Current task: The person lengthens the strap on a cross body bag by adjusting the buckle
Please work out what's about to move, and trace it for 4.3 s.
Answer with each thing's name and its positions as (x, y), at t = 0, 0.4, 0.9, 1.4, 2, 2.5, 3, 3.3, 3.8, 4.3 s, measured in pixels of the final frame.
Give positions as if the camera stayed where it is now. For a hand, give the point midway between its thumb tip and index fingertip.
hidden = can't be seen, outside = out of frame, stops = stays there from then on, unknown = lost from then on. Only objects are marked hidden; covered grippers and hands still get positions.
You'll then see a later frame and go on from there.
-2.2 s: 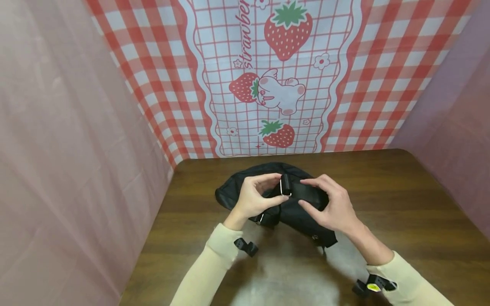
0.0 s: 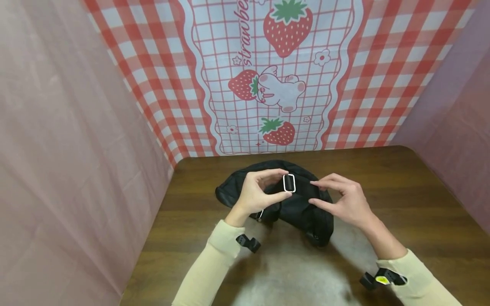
left hand: (292, 184) (296, 187) (299, 189) stops
right hand: (315, 192) (313, 193) (307, 183) (306, 186) (306, 184) (305, 189) (307, 187) (307, 185) (315, 178) (307, 185)

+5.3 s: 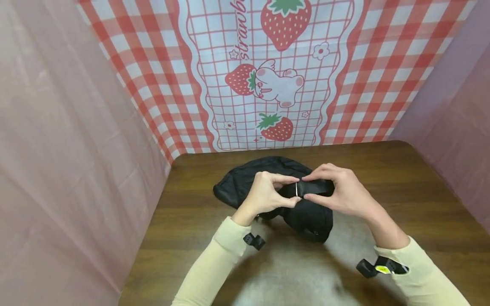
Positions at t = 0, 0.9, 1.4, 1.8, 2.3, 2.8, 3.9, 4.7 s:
left hand: (303, 189) (297, 186) (296, 185) (294, 185) (295, 186) (291, 187) (267, 164) (259, 168)
right hand: (308, 188) (308, 187) (306, 185) (314, 183) (304, 187) (315, 184) (298, 196) (312, 193)

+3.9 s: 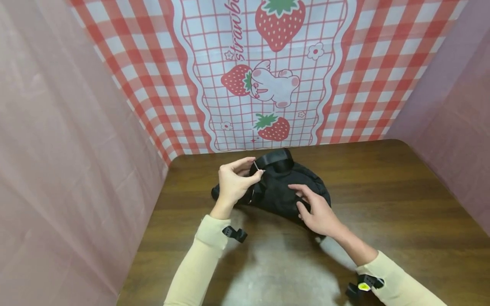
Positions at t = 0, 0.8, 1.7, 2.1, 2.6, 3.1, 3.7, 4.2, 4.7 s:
left hand: (263, 165) (256, 169) (259, 172) (277, 179) (267, 168) (266, 169) (269, 170) (274, 171) (268, 171)
right hand: (294, 195) (308, 192) (305, 193) (298, 205) (303, 200) (306, 200) (296, 200) (276, 198) (285, 197)

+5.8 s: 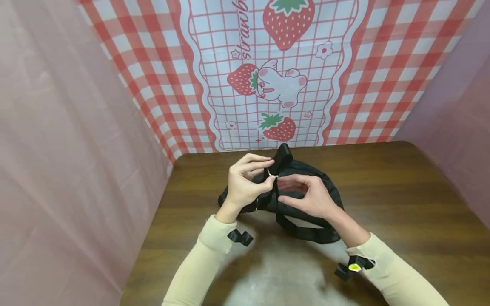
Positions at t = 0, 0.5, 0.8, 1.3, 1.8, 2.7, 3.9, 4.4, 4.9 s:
left hand: (277, 170) (278, 171) (274, 171) (270, 173) (277, 173) (273, 175) (269, 182) (276, 184) (268, 183)
right hand: (282, 188) (288, 189) (295, 190) (300, 192) (281, 188) (295, 192) (298, 191) (280, 190) (289, 190)

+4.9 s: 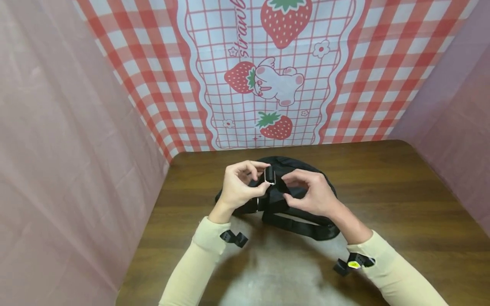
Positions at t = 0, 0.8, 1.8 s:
left hand: (265, 181) (276, 186) unknown

